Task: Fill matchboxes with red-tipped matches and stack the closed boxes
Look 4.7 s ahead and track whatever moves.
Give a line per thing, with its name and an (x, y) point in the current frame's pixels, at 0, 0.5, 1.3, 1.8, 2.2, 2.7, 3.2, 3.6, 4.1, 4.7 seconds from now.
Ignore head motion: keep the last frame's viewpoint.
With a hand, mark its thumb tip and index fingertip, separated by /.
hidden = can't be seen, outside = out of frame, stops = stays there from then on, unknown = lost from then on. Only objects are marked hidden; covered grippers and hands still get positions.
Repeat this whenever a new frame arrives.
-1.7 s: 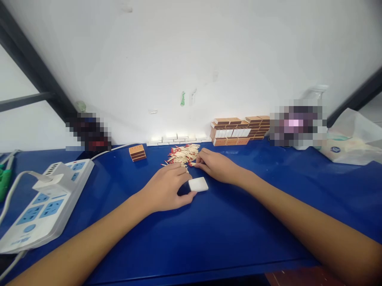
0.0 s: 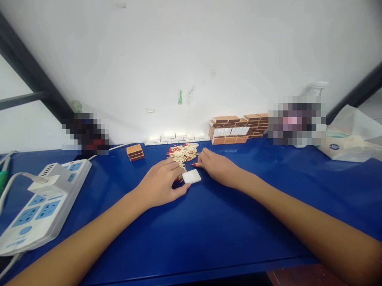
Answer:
small bunch of red-tipped matches: (195, 164) (192, 174) (191, 179) (192, 181) hidden hidden hidden hidden hidden hidden
red-tipped match: hidden hidden hidden hidden (197, 166) (190, 177) hidden hidden hidden hidden
small bunch of red-tipped matches: hidden hidden hidden hidden hidden hidden (196, 153) (196, 154) (191, 171) (191, 176)
right hand: (197, 163)/(200, 165) (195, 171)/(197, 175) (196, 174)/(197, 177) (196, 174)/(198, 178) (199, 169)/(199, 166) (194, 174)/(197, 177) (198, 156)/(199, 152) (200, 153)/(202, 154) (195, 172)/(194, 174) (195, 172)/(196, 175)

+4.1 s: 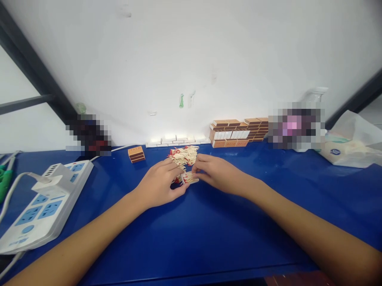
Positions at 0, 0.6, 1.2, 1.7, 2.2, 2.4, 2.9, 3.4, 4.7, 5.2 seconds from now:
left hand: (188, 183)/(182, 180) (189, 182)/(186, 178) (189, 181)/(184, 178) (189, 181)/(183, 178) (189, 180)/(186, 175) (190, 181)/(187, 176) (190, 182)/(187, 176) (190, 183)/(187, 177) (193, 189)/(189, 183) (191, 185)/(187, 179)
right hand: (195, 175)/(195, 177) (195, 175)/(196, 178) (196, 173)/(196, 176) (194, 174)/(195, 176) (194, 174)/(195, 177) (207, 156)/(208, 159) (291, 123)/(321, 107) (306, 114)/(319, 98) (194, 164)/(197, 165) (197, 161)/(200, 164)

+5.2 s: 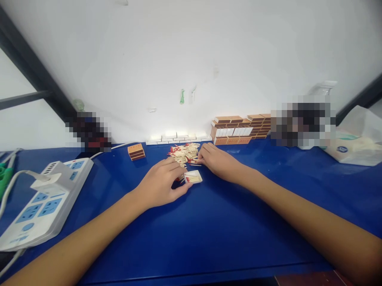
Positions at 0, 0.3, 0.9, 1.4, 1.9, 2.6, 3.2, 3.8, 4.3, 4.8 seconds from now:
white matchbox tray: (193, 177) (192, 176) (193, 177) (194, 179) (196, 180) (194, 179) (194, 179) (179, 159) (182, 163) (183, 164)
small bunch of red-tipped matches: (196, 161) (193, 168) (194, 177) hidden hidden hidden hidden hidden hidden hidden
small bunch of red-tipped matches: hidden hidden (194, 163) (194, 163) (194, 164) (194, 177) (194, 178) hidden hidden hidden
left hand: (192, 183)/(188, 178) (190, 181)/(187, 177) (192, 182)/(187, 179) (193, 185)/(189, 178) (193, 187)/(191, 179) (193, 184)/(190, 179) (192, 185)/(189, 180) (176, 164)/(173, 158) (180, 168)/(176, 163) (182, 169)/(176, 164)
right hand: (198, 159)/(201, 162) (196, 168)/(199, 168) (198, 176)/(196, 178) (200, 165)/(202, 168) (194, 165)/(198, 166) (195, 175)/(198, 179) (200, 175)/(202, 179) (188, 181)/(184, 178) (189, 182)/(192, 181) (191, 181)/(195, 183)

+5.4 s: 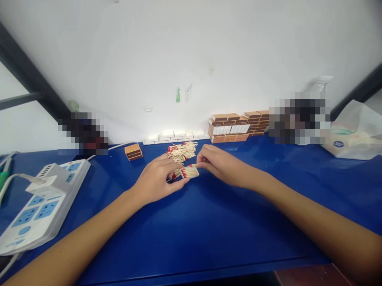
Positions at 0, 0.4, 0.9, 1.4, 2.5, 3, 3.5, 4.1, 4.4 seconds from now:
white matchbox tray: (190, 172) (190, 177) (191, 178) stops
small bunch of red-tipped matches: (195, 165) (190, 174) (191, 176) (193, 175) (193, 178) stops
left hand: (187, 178)/(184, 173) (189, 182)/(188, 175) (190, 186)/(187, 178) stops
right hand: (198, 163)/(202, 166) (192, 172)/(194, 174) (194, 174)/(194, 177) (194, 171)/(195, 173) (193, 176)/(197, 176) stops

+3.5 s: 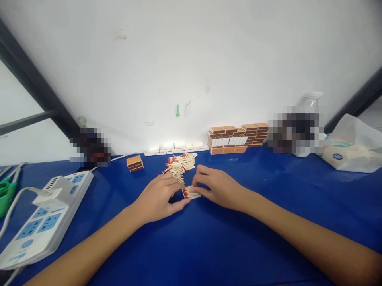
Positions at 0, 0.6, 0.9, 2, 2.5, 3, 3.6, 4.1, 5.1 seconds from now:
white matchbox tray: (191, 193) (191, 193) (191, 193) (196, 207) (215, 240) (212, 235) (208, 229) (192, 198) (174, 171)
small bunch of red-tipped matches: hidden hidden hidden hidden hidden (180, 189) (182, 192) (192, 190) hidden
left hand: (188, 200)/(186, 192) (188, 200)/(187, 191) (188, 199)/(186, 191) (190, 214)/(189, 205) (207, 253)/(204, 234) (204, 247)/(200, 232) (200, 240)/(195, 229) (188, 206)/(184, 201) (168, 177)/(166, 171)
right hand: (192, 189)/(196, 189) (193, 190)/(197, 190) (193, 188)/(196, 190) (190, 181)/(187, 179) (177, 194)/(172, 194) (177, 196)/(176, 193) (184, 192)/(187, 193) (197, 186)/(200, 189) (182, 194)/(181, 194)

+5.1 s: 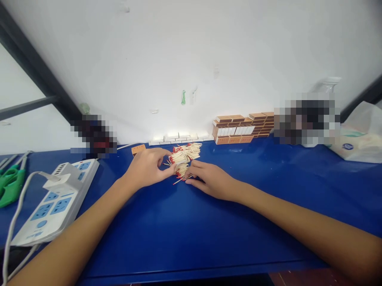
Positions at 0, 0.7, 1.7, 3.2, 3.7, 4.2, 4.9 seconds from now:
white matchbox tray: (179, 159) (185, 168) (181, 161) (197, 182) stops
small bunch of red-tipped matches: (184, 179) (192, 172) hidden hidden hidden hidden hidden
left hand: (173, 165)/(171, 159) (181, 176)/(177, 170) (175, 167)/(173, 161) (191, 188)/(190, 181) stops
right hand: (188, 181)/(186, 181) (198, 169)/(201, 173) (189, 182)/(184, 179) (293, 99)/(310, 83) (307, 117)/(325, 102) (306, 118)/(325, 102) (310, 106)/(317, 99)

